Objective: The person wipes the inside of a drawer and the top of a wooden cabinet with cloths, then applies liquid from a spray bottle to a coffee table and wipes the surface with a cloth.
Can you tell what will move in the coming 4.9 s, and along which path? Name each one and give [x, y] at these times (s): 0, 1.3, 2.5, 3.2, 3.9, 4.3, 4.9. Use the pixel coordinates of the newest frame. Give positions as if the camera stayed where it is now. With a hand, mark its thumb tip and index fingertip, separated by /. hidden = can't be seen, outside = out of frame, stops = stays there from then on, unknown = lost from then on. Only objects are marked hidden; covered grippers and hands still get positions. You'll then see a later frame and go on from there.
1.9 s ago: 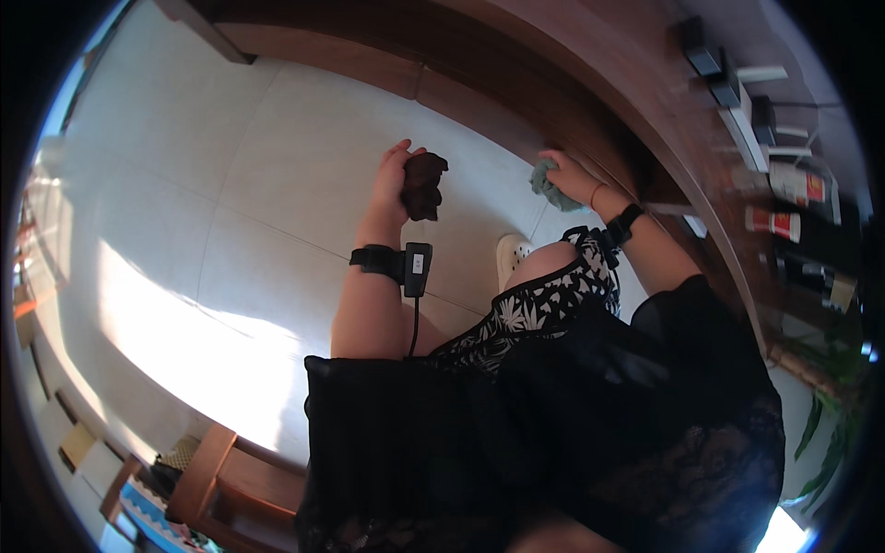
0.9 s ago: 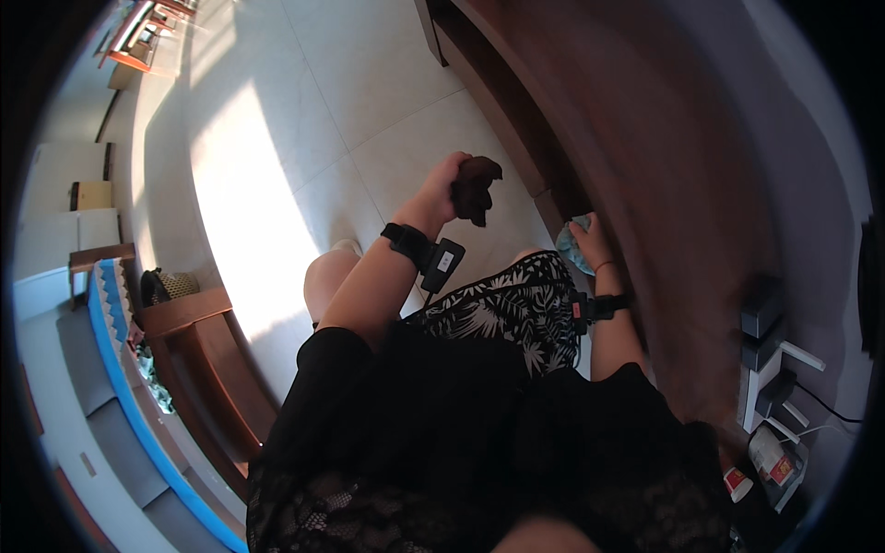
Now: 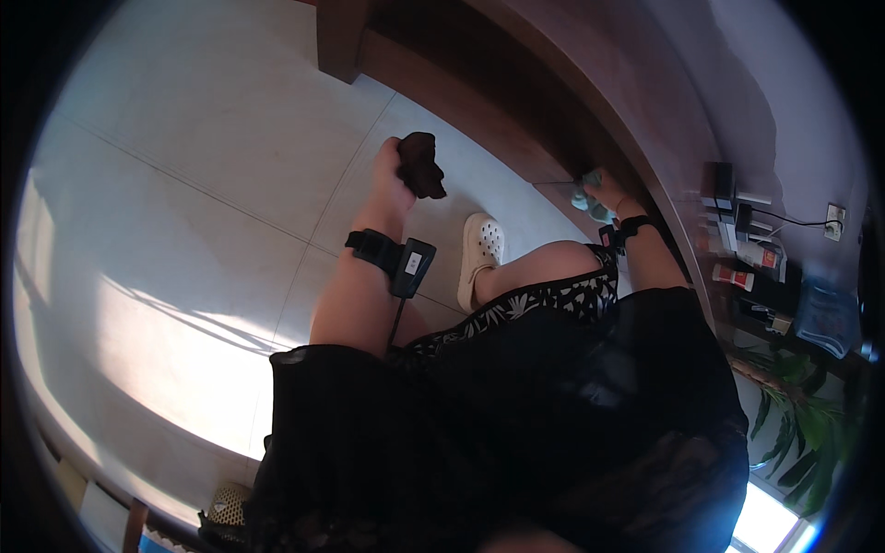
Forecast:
dark brown cloth: [420, 166] [416, 175] [400, 182] [409, 194] [420, 178] [412, 179] [413, 177]
light green cloth: [590, 198] [568, 147] [536, 144] [421, 95] [546, 179] [570, 191] [509, 232]
left hand: [402, 135]/[431, 139] [400, 149]/[419, 156] [383, 154]/[403, 162] [377, 161]/[394, 169] [408, 146]/[426, 154] [403, 146]/[423, 154] [394, 147]/[416, 155]
right hand: [589, 191]/[599, 173] [592, 187]/[585, 176] [552, 179]/[550, 176] [446, 124]/[442, 119] [557, 186]/[550, 184] [566, 176]/[566, 168] [499, 197]/[491, 170]

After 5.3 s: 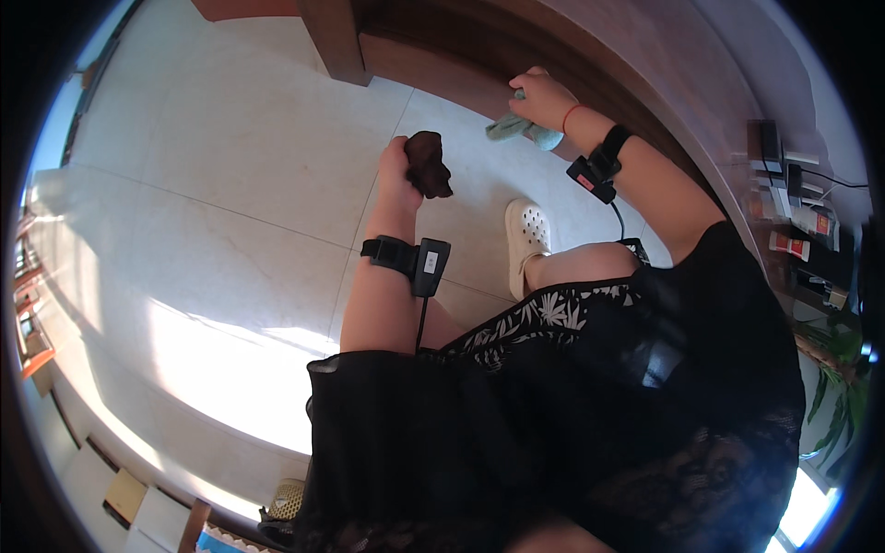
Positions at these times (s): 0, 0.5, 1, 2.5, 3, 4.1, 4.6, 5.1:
dark brown cloth: [427, 165] [428, 165] [441, 177] [434, 186] [444, 179] [438, 166] [435, 179] [435, 176]
light green cloth: [524, 127] [519, 124] [522, 163] [551, 170] [549, 166] [565, 183] [567, 137] [380, 89]
wooden drawer: [477, 94] [473, 101] [451, 141] [457, 137] [468, 133] [460, 152] [467, 145] [440, 136]
left hand: [407, 133]/[430, 136] [409, 135]/[432, 137] [437, 125]/[438, 142] [430, 142]/[428, 139] [448, 132]/[459, 142] [421, 129]/[431, 133] [431, 143]/[445, 152] [425, 134]/[441, 140]
right hand: [517, 99]/[516, 79] [513, 108]/[515, 100] [507, 143]/[497, 144] [546, 154]/[530, 153] [555, 155]/[543, 141] [571, 177]/[552, 169] [558, 116]/[552, 123] [377, 94]/[356, 84]

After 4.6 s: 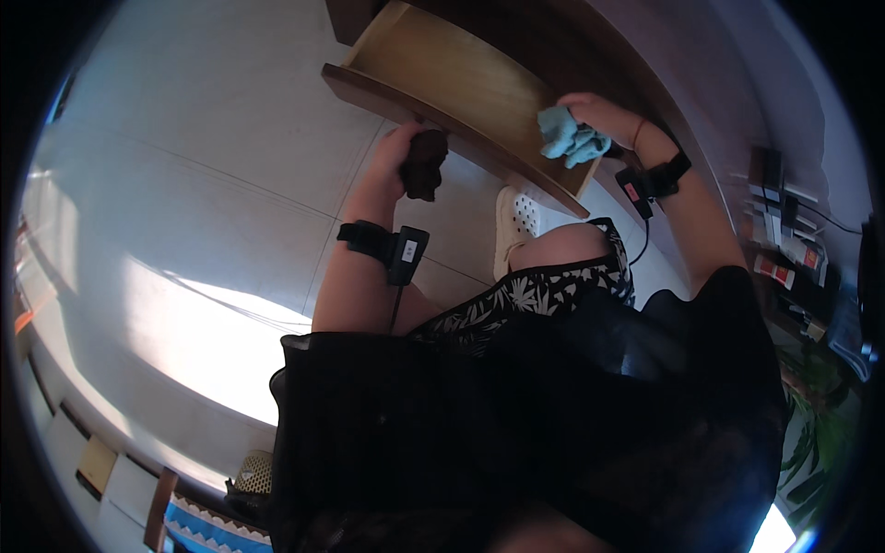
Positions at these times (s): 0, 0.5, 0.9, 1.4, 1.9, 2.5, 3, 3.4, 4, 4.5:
dark brown cloth: [423, 163] [423, 162] [415, 158] [420, 154] [390, 172] [408, 145] [406, 150] [405, 151] [403, 153] [398, 162]
light green cloth: [570, 135] [373, 62] [568, 172] [491, 66] [413, 45] [377, 52] [501, 158] [526, 110] [541, 111] [705, 110]
wooden drawer: [463, 137] [437, 125] [440, 133] [455, 128] [454, 119] [454, 119] [474, 123] [505, 78] [516, 72] [516, 72]
left hand: [423, 125]/[437, 135] [417, 116]/[434, 123] [405, 112]/[424, 114] [404, 109]/[432, 116] [351, 118]/[377, 120] [378, 101]/[403, 104] [387, 109]/[414, 123] [389, 111]/[408, 115] [390, 116]/[413, 124] [380, 124]/[407, 135]
right hand: [564, 112]/[556, 119] [370, 66]/[348, 54] [547, 168]/[537, 163] [463, 47]/[456, 41] [389, 44]/[378, 31] [372, 32]/[335, 20] [531, 167]/[528, 168] [539, 118]/[536, 116] [541, 103]/[543, 99] [732, 98]/[719, 65]

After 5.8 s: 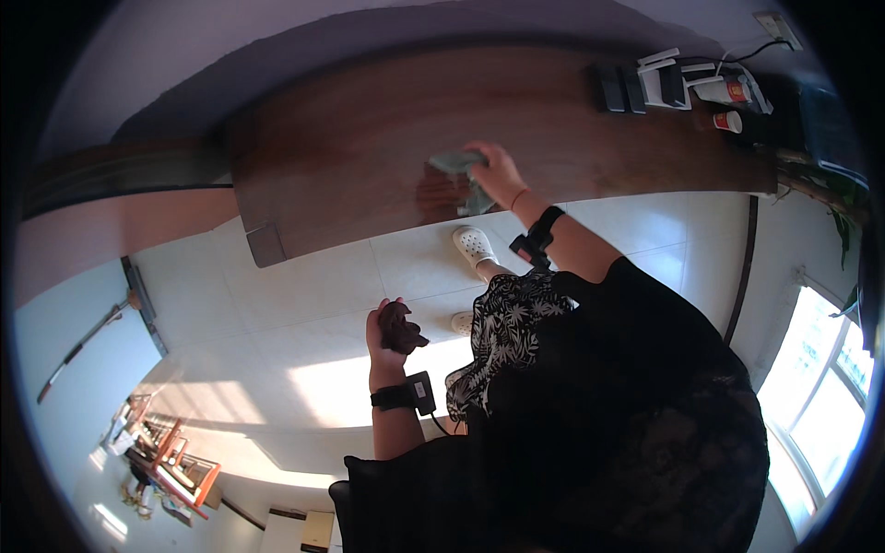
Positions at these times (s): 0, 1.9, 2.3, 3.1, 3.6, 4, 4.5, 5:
dark brown cloth: [400, 328] [400, 252] [392, 282] [318, 260] [303, 291] [294, 284] [288, 272] [323, 251]
light green cloth: [465, 178] [640, 133] [397, 93] [488, 101] [288, 112] [325, 197] [321, 210] [568, 177]
left hand: [381, 309]/[395, 302] [381, 221]/[401, 216] [368, 261]/[382, 250] [298, 236]/[311, 233] [284, 279]/[293, 270] [275, 269]/[288, 263] [273, 249]/[296, 248] [314, 221]/[335, 232]
right hand: [476, 168]/[466, 151] [627, 122]/[630, 122] [419, 125]/[400, 105] [475, 110]/[485, 91] [308, 122]/[290, 117] [347, 200]/[333, 199] [346, 225]/[343, 218] [570, 199]/[577, 182]

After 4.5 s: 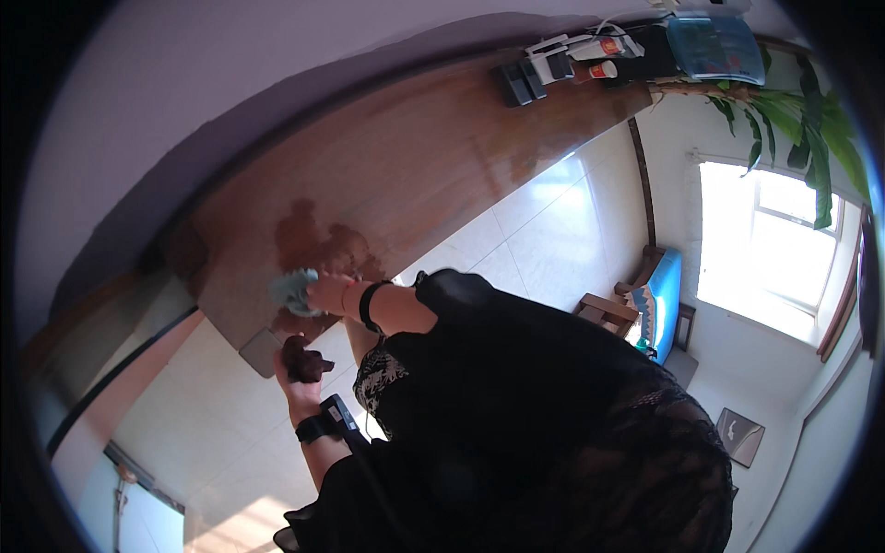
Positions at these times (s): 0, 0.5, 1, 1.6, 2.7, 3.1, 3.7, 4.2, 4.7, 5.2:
dark brown cloth: [304, 359] [338, 325] [332, 327] [285, 424] [295, 401] [290, 416] [288, 428] [272, 487] [261, 510] [220, 521]
light green cloth: [295, 292] [482, 178] [402, 239] [280, 334] [486, 231] [442, 200] [386, 211] [291, 316] hidden [80, 429]
left hand: [279, 347]/[299, 335] [317, 304]/[341, 305] [301, 304]/[330, 299] [262, 405]/[281, 401] [259, 403]/[285, 396] [268, 394]/[291, 394] [261, 419]/[270, 402] [242, 491]/[248, 484] [242, 512]/[246, 507] [202, 517]/[201, 512]
right hand: [324, 295]/[316, 291] [491, 195]/[490, 179] [418, 241]/[409, 231] [292, 324]/[282, 317] [498, 236]/[490, 217] [431, 219]/[432, 208] [379, 242]/[369, 225] [276, 293]/[259, 296] unknown

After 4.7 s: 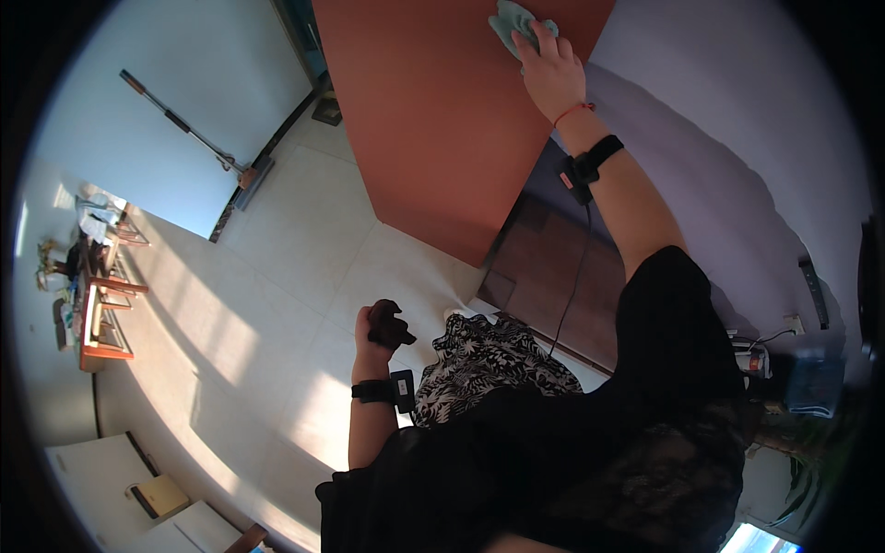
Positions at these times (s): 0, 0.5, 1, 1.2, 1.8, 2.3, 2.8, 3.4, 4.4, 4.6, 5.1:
dark brown cloth: [389, 325] [338, 283] [327, 266] [329, 278] [341, 301] [366, 297] [355, 312] [346, 307] [378, 329] [382, 340] [352, 294]
light green cloth: [519, 26] [433, 142] [387, 102] [370, 89] [373, 177] [384, 214] [400, 199] [449, 108] [428, 226] [451, 245] [481, 180]
left hand: [372, 306]/[392, 309] [328, 263]/[345, 262] [314, 249]/[328, 246] [315, 262]/[329, 261] [330, 298]/[337, 289] [358, 299]/[363, 296] [343, 301]/[352, 298] [336, 299]/[344, 292] [366, 322]/[374, 314] [372, 332]/[379, 324] [337, 284]/[350, 280]
right hand: [534, 64]/[522, 45] [449, 112]/[435, 109] [451, 172]/[451, 170] [395, 90]/[384, 86] [385, 181]/[384, 179] [396, 222]/[399, 221] [412, 192]/[412, 190] [458, 146]/[443, 135] [441, 231]/[441, 230] [461, 244]/[465, 245] [497, 193]/[497, 192]

